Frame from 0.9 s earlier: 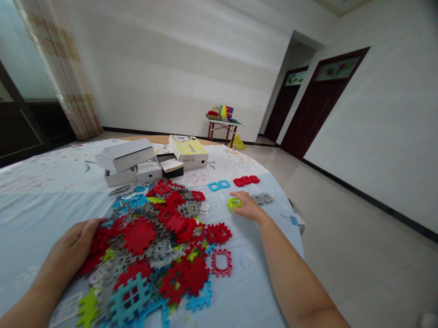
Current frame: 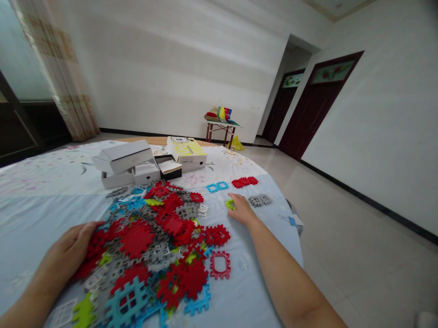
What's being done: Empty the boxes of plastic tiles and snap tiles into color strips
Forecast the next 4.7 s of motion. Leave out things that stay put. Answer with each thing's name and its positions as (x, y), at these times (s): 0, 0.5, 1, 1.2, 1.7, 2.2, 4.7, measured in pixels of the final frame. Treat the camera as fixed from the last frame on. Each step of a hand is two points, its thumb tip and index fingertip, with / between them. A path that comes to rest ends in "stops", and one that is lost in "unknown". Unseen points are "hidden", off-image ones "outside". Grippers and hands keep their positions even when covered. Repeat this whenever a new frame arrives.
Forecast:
red square frame tile: hidden hidden (197, 228) (203, 223) (206, 212) (207, 213) hidden
right hand: (232, 210)/(229, 194) (221, 207)/(218, 199) (199, 234)/(196, 224) (205, 219)/(203, 210) (212, 219)/(210, 216) (203, 219)/(210, 212) (230, 185)/(228, 182)

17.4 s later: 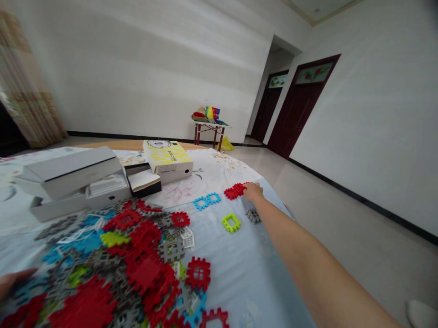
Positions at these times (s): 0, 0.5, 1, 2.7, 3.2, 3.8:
red window tile: (198, 272) (198, 272) (198, 272) (198, 272) (201, 274) (202, 241)
right hand: (246, 190)/(242, 188) (217, 203)/(211, 200) (186, 226)/(180, 222) (217, 206)/(216, 200) (191, 275)/(189, 255) (201, 259)/(196, 228)

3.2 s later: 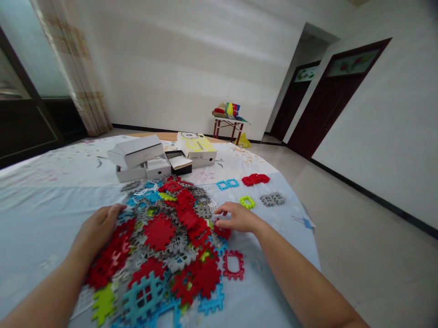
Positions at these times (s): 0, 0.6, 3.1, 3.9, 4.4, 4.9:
red window tile: (222, 230) (224, 209) (254, 176) hidden hidden hidden
small white window insert: hidden hidden hidden (215, 205) (254, 213) (257, 217)
right hand: (217, 226)/(214, 215) (223, 219)/(220, 198) (256, 179)/(250, 174) (212, 207)/(210, 202) (257, 216)/(247, 207) (255, 223)/(251, 215)

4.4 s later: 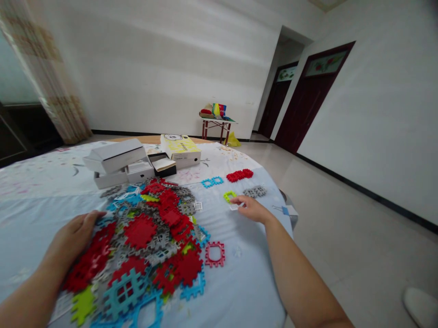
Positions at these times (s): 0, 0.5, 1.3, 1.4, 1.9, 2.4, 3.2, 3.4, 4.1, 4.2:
right hand: (239, 209)/(229, 202) (237, 216)/(234, 209) (208, 193)/(209, 185) (206, 191)/(208, 184) (218, 187)/(219, 180) (228, 201)/(228, 191) (221, 197)/(224, 187) (207, 207)/(206, 201) (194, 234)/(188, 226) (195, 233)/(187, 226)

